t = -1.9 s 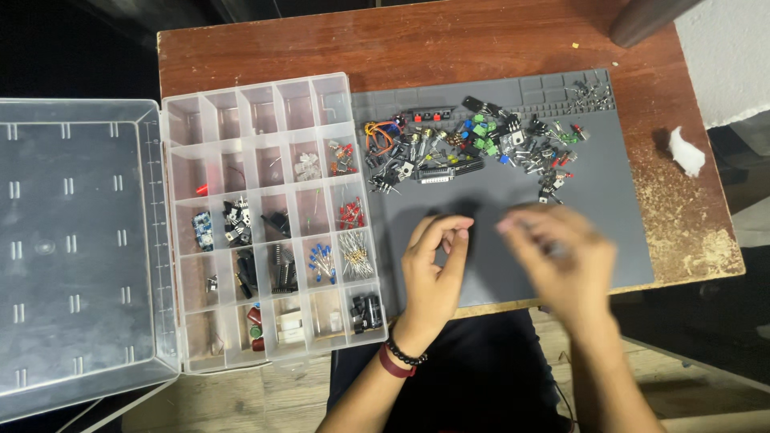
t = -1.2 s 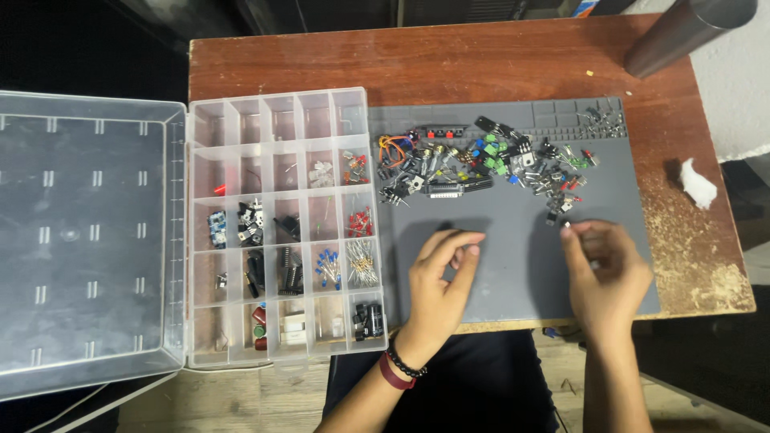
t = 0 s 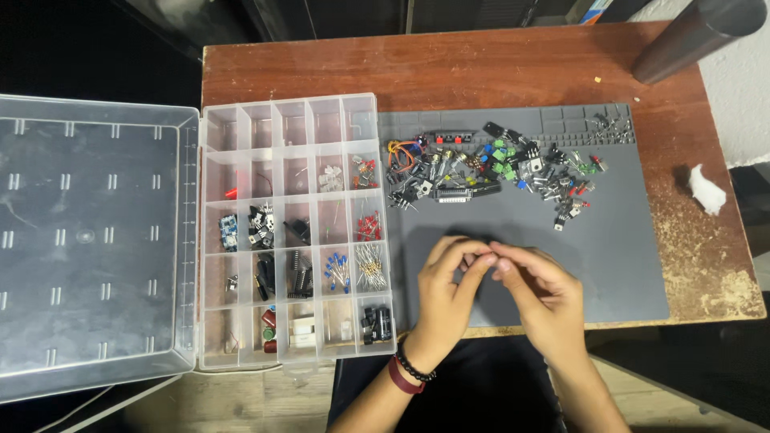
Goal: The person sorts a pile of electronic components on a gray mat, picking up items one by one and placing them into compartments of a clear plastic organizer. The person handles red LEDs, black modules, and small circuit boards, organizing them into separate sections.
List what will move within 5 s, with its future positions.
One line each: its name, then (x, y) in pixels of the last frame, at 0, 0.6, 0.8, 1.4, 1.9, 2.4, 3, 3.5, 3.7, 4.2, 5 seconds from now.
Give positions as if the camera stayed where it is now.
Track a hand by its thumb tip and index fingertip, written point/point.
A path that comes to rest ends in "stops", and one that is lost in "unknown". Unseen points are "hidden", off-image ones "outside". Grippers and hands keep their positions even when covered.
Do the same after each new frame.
tiny transistor with thin legs: (492, 250) (496, 251) (495, 248) (379, 153) (360, 120) stops
black power transistor with metal tab: (559, 223) (559, 223) (559, 223) (559, 223) (559, 223) (559, 223) (554, 219) (544, 215) (514, 231) (484, 244) (482, 249)
left hand: (491, 263)/(493, 260) (488, 264)/(495, 251) (476, 257)/(484, 242) (458, 258)/(470, 250) (459, 260)/(471, 252) (461, 259)/(474, 254) (466, 259)/(478, 254) (468, 258)/(479, 253) (477, 259)/(479, 242) (477, 257)/(480, 251) (477, 257)/(480, 259)
right hand: (502, 272)/(494, 253) (505, 260)/(513, 260) (505, 255)/(510, 249) (374, 159)/(392, 165) (412, 120)/(416, 118) (581, 221)/(592, 212) (552, 235)/(555, 238) (546, 233)/(550, 229) (520, 245)/(520, 237) (486, 260)/(489, 243) (488, 263)/(486, 252)

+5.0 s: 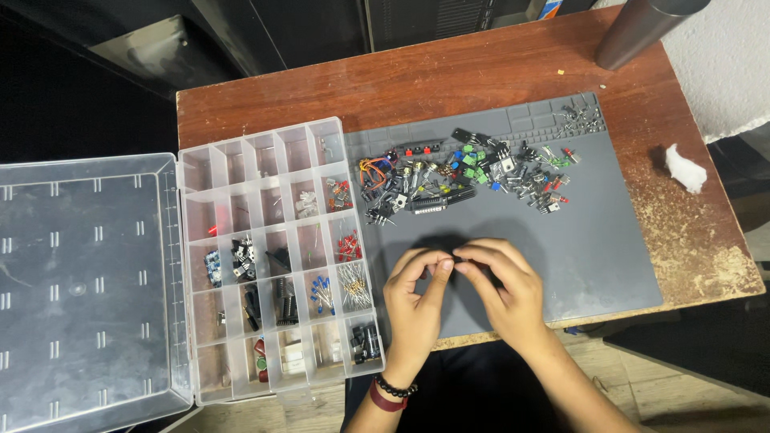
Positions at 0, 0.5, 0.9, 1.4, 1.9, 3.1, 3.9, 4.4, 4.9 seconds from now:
black power transistor with metal tab: (455, 259) (463, 259) (459, 262) (460, 260) (464, 256) (465, 257) (463, 243) (222, 279) (206, 273)
left hand: (450, 267)/(454, 268) (455, 271)/(457, 266) (450, 270)/(458, 270) (449, 269)/(451, 267) (455, 272)/(459, 262) (462, 272)/(461, 262) (437, 267)/(435, 267) (417, 281)/(408, 265) (425, 284)/(413, 255)
right hand: (462, 271)/(460, 261) (476, 266)/(469, 263) (471, 268)/(464, 268) (463, 270)/(463, 265) (470, 266)/(466, 259) (471, 264)/(469, 262) (476, 254)/(475, 250) (234, 288)/(225, 289) (282, 260)/(271, 252)

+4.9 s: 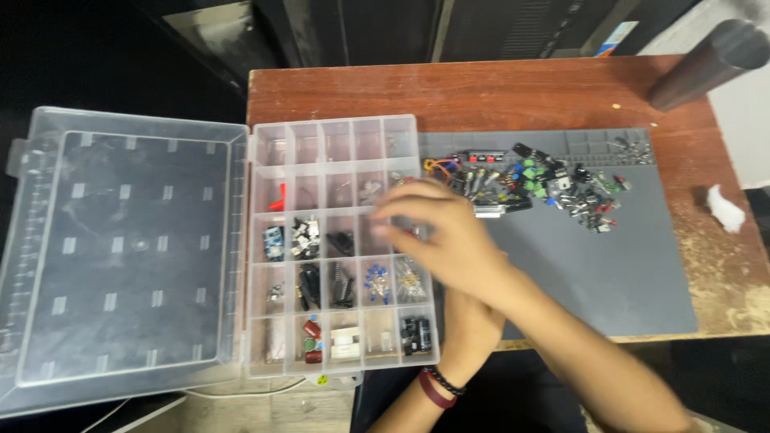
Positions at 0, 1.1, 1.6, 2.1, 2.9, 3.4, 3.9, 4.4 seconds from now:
black power transistor with metal tab: (603, 227) (604, 228) (525, 256) (529, 268) (523, 271) (532, 265) (533, 269) (526, 264)
left hand: (492, 282)/(480, 253) (508, 270)/(512, 265) (525, 272)/(530, 259) (527, 276)/(532, 272) (522, 276)/(525, 276) (532, 278)/(533, 262) (527, 281)/(534, 275) (521, 271)/(525, 268)
right hand: (380, 236)/(372, 226) (600, 240)/(615, 234) (521, 270)/(527, 264) (532, 273)/(536, 276) (532, 279)/(525, 275) (538, 275)/(533, 270) (539, 277)/(533, 278) (533, 280)/(530, 267)

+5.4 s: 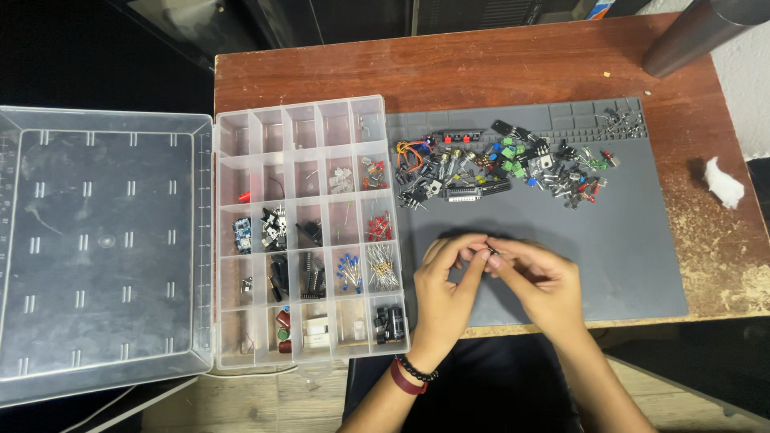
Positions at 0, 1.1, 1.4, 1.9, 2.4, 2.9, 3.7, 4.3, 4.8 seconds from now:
black power transistor with metal tab: (491, 250) (259, 231) (265, 225) hidden hidden hidden hidden hidden hidden
small black component with metal legs: hidden hidden hidden (573, 179) (566, 170) (499, 229) (493, 247) (485, 243) (492, 252)
left hand: (486, 258)/(488, 247) (473, 266)/(472, 243) (473, 273)/(474, 251) (485, 259)/(491, 247) (487, 256)/(493, 248) (492, 257)/(496, 240) (490, 262)/(495, 235) (477, 258)/(485, 231) (490, 264)/(486, 255)
right hand: (494, 272)/(493, 248) (272, 245)/(262, 241) (418, 241)/(410, 232) (590, 193)/(595, 180) (562, 185)/(565, 173) (505, 235)/(508, 228) (496, 263)/(494, 234) (503, 263)/(500, 236) (498, 263)/(494, 253)

